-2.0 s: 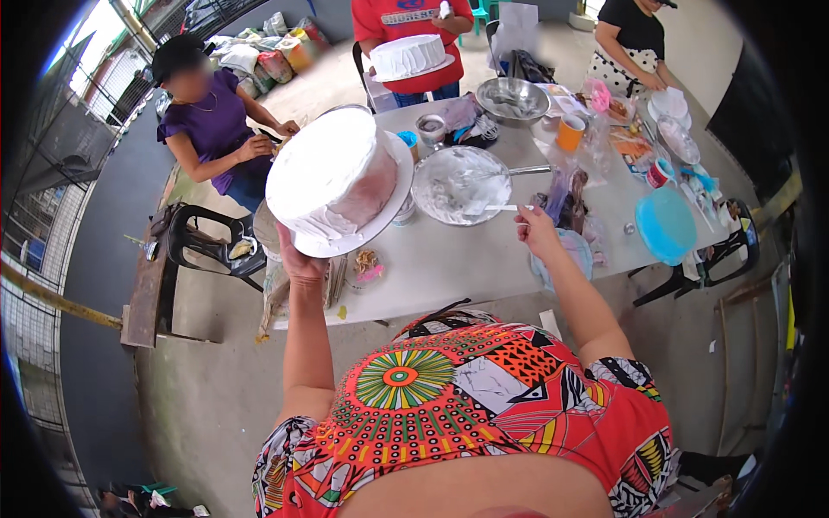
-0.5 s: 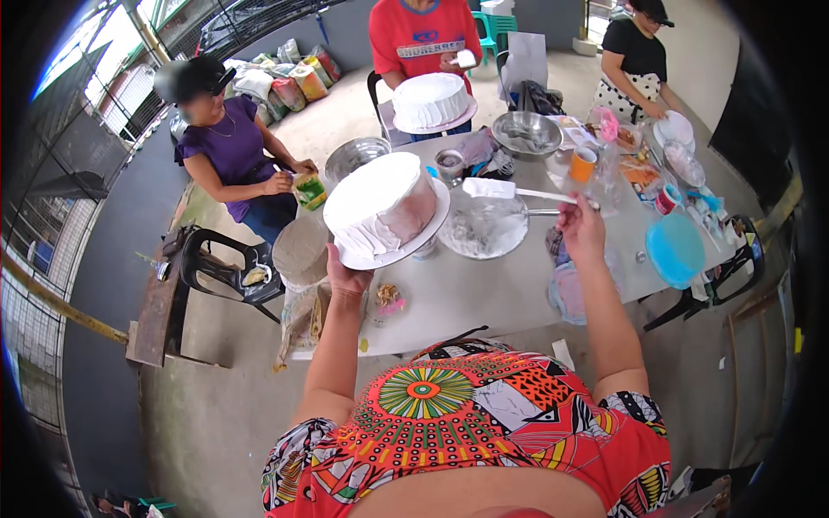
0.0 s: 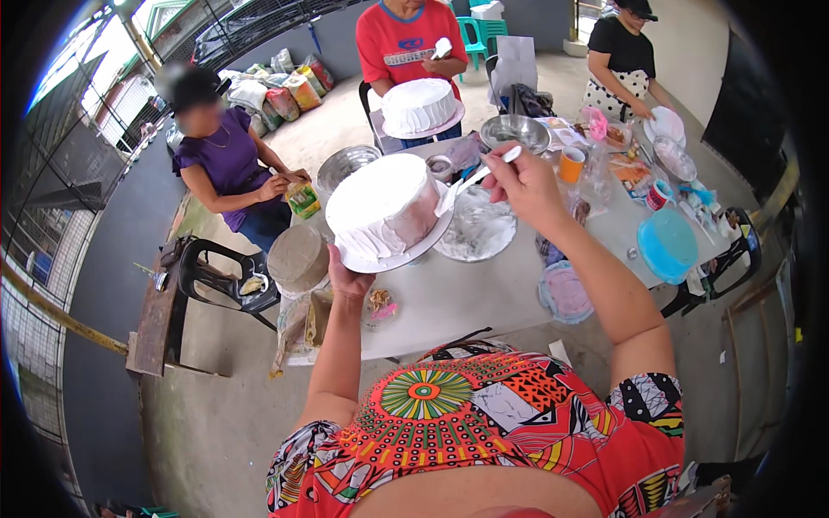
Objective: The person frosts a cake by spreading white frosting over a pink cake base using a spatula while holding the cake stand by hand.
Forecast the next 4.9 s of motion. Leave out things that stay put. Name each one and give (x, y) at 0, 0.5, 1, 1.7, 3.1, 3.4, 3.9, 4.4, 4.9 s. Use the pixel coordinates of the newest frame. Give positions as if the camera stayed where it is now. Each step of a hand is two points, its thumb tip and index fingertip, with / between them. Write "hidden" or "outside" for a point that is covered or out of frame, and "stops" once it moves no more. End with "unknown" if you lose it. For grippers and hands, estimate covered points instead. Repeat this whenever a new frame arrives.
white frosted cake on round silver board: (386, 211) hidden hidden (368, 204) hidden hidden (385, 202) hidden hidden
white spatula: (475, 177) (455, 160) (436, 158) (442, 150) (424, 135) (437, 147) (456, 146) (483, 143) (462, 140)
right hand: (489, 159)/(488, 163) (452, 136)/(460, 139) (430, 131)/(441, 133) (438, 124)/(450, 128) (413, 97)/(438, 107) (423, 107)/(445, 116) (443, 108)/(452, 109) (475, 99)/(479, 102) (451, 95)/(458, 97)

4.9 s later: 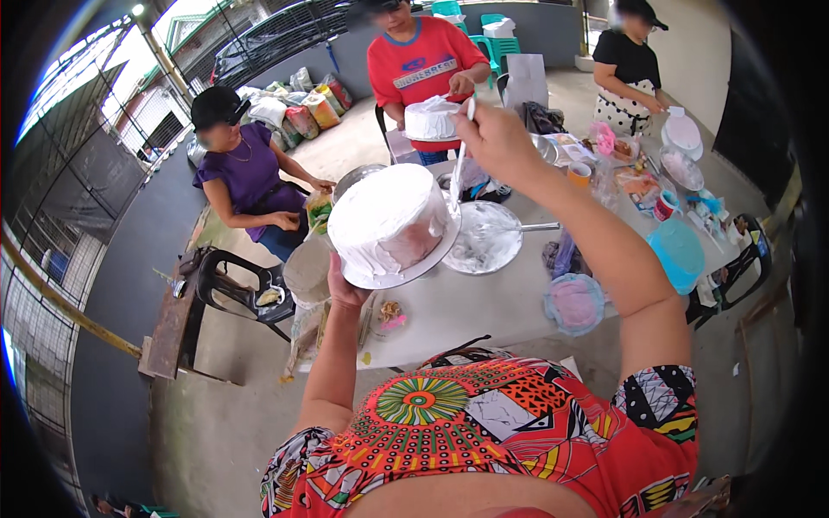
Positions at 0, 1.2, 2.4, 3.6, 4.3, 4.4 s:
white spatula: (462, 154) (453, 148) (428, 161) (421, 136) (435, 165) (431, 167)
right hand: (451, 113)/(459, 115) (455, 119)/(460, 124) (414, 137)/(434, 139) (396, 89)/(424, 92) (411, 127)/(439, 131) (409, 134)/(434, 137)

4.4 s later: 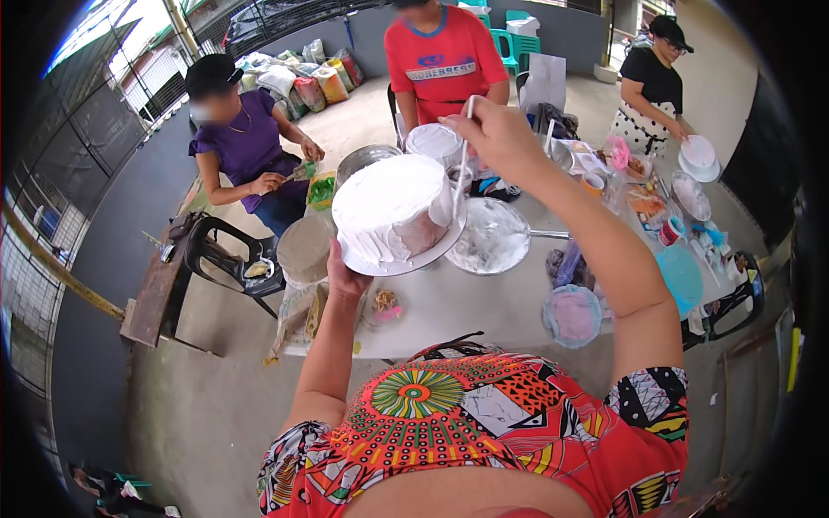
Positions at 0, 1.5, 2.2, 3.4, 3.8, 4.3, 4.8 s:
white spatula: (464, 157) (457, 124) (467, 137) (449, 139) (455, 145) (468, 140) (437, 142)
right hand: (447, 118)/(471, 125) (437, 85)/(466, 88) (455, 97)/(479, 110) (429, 99)/(462, 108) (437, 103)/(463, 107) (447, 100)/(474, 104) (423, 110)/(445, 111)

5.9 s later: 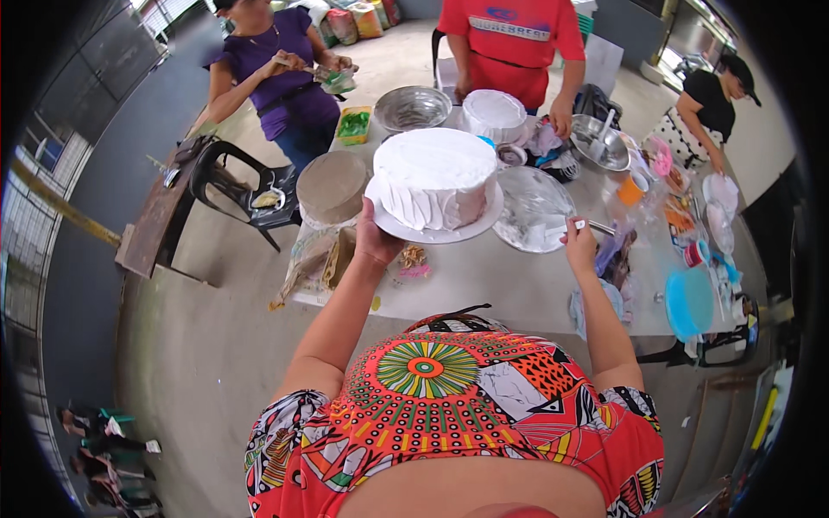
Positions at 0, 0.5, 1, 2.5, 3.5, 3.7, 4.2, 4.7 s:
white frosted cake on round silver board: (434, 183) (436, 188) (438, 194) (409, 192) (442, 166) (441, 161) (425, 163) (416, 160)
white spatula: (560, 232) (547, 220) (554, 226) (545, 226) (569, 193) (560, 187) (515, 163) (510, 158)
right hand: (569, 220)/(571, 223) (561, 211)/(562, 213) (560, 222)/(558, 221) (567, 223)/(562, 224) (611, 200)/(604, 198) (590, 188)/(588, 188) (524, 153)/(532, 154) (520, 144)/(528, 147)

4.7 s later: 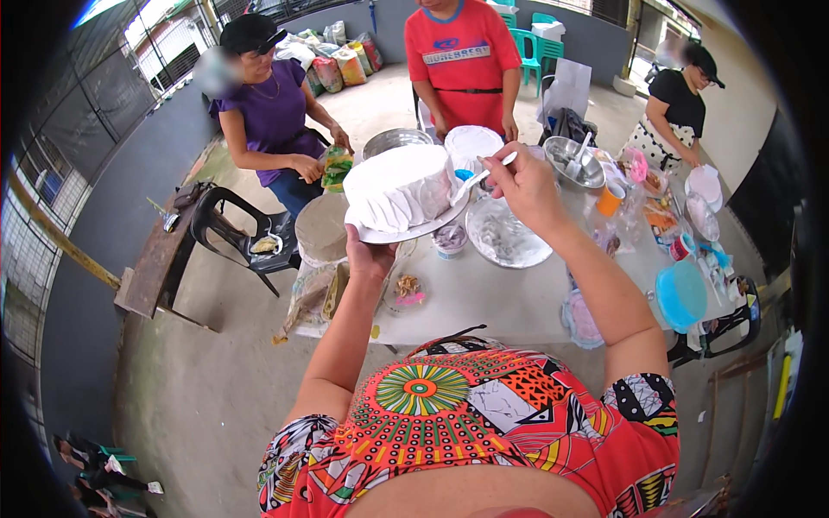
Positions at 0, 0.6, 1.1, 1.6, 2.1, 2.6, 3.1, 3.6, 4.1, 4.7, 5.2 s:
white frosted cake on round silver board: (403, 193) (410, 195) (413, 193) (414, 188) (413, 188) (410, 193) (408, 194) (411, 195) (412, 200) stops
white spatula: (481, 177) (494, 167) (460, 163) (481, 151) (493, 142) (467, 129) (463, 126) (469, 115) (476, 121) (499, 135) (546, 169)
left hand: (347, 223)/(374, 208) (346, 224)/(375, 210) (356, 218)/(384, 202) (352, 217)/(382, 202) (349, 218)/(379, 203) (351, 219)/(380, 203) (348, 223)/(377, 208) (352, 220)/(380, 206) (352, 225)/(381, 211) (364, 226)/(391, 211) (357, 239)/(385, 222)
right hand: (488, 163)/(496, 166) (501, 137)/(513, 149) (446, 141)/(469, 141) (478, 122)/(498, 131) (493, 106)/(508, 116) (448, 92)/(474, 97) (444, 90)/(472, 95) (454, 74)/(486, 85) (470, 69)/(483, 83) (497, 81)/(513, 98) (571, 151)/(571, 155)

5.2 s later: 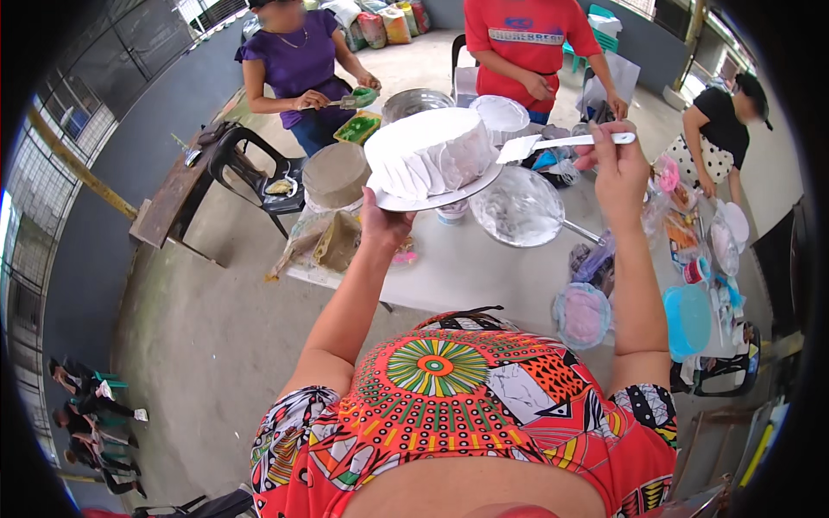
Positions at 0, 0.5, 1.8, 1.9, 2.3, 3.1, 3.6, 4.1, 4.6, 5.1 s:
white frosted cake on round silver board: (431, 158) (429, 149) (437, 142) (438, 144) (439, 147) (442, 145) (446, 140) (448, 141) (440, 141) (452, 150)
white spatula: (565, 142) (543, 150) (537, 157) (550, 148) (534, 156) (544, 147) (539, 147) (504, 138) (518, 100) (539, 103)
left hand: (363, 188)/(394, 175) (359, 173)/(392, 161) (369, 162)/(403, 154) (370, 165)/(402, 156) (371, 170)/(404, 160) (375, 166)/(407, 156) (377, 160)/(410, 152) (386, 153)/(420, 146) (380, 158)/(411, 147) (390, 167)/(422, 159)
right hand: (595, 128)/(594, 134) (559, 147)/(570, 148) (562, 158)/(568, 156) (579, 151)/(585, 151) (548, 162)/(558, 159) (568, 147)/(576, 149) (565, 142)/(568, 145) (511, 115)/(529, 119) (521, 60)/(542, 78) (542, 60)/(559, 81)

